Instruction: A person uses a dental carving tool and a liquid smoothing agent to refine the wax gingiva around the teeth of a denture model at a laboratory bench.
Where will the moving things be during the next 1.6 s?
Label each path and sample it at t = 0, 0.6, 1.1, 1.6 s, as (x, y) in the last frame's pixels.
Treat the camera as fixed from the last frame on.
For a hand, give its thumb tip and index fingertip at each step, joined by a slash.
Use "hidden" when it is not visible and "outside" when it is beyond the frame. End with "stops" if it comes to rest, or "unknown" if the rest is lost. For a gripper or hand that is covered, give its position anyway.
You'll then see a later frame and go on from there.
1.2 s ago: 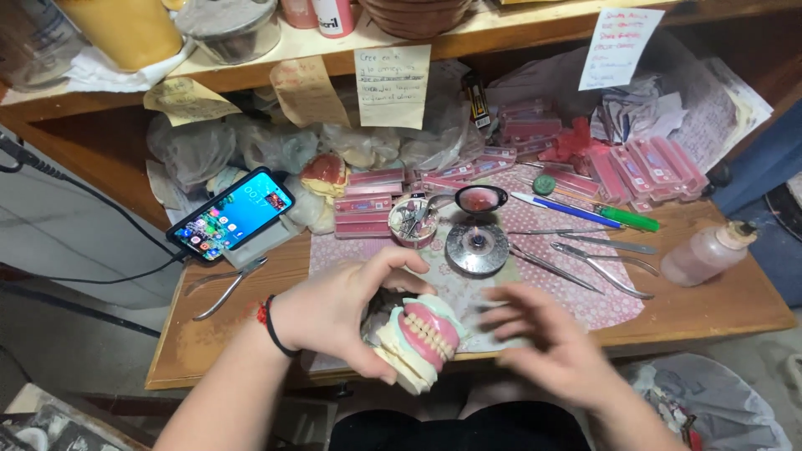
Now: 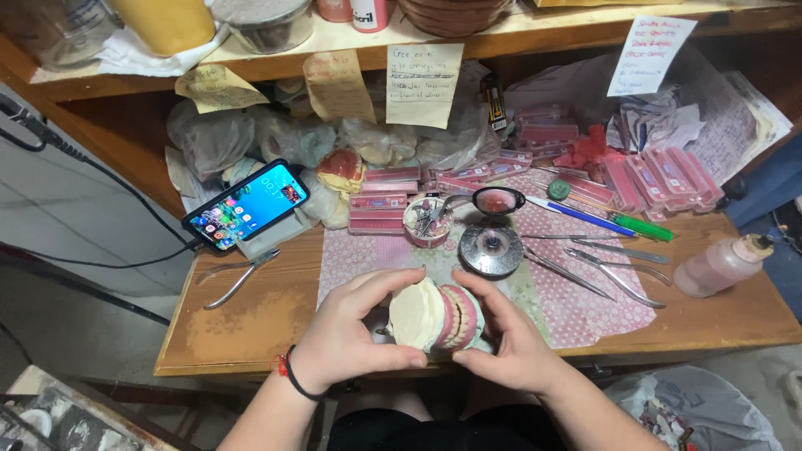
denture model on metal articulator: (436, 317) (426, 291) (405, 287) (371, 240)
left hand: (425, 361)/(420, 277) (383, 329)/(372, 257) (401, 263)/(400, 256) (396, 232)/(387, 214)
right hand: (455, 353)/(456, 278) (457, 352)/(480, 285) (446, 360)/(465, 290) (701, 274)/(757, 263)

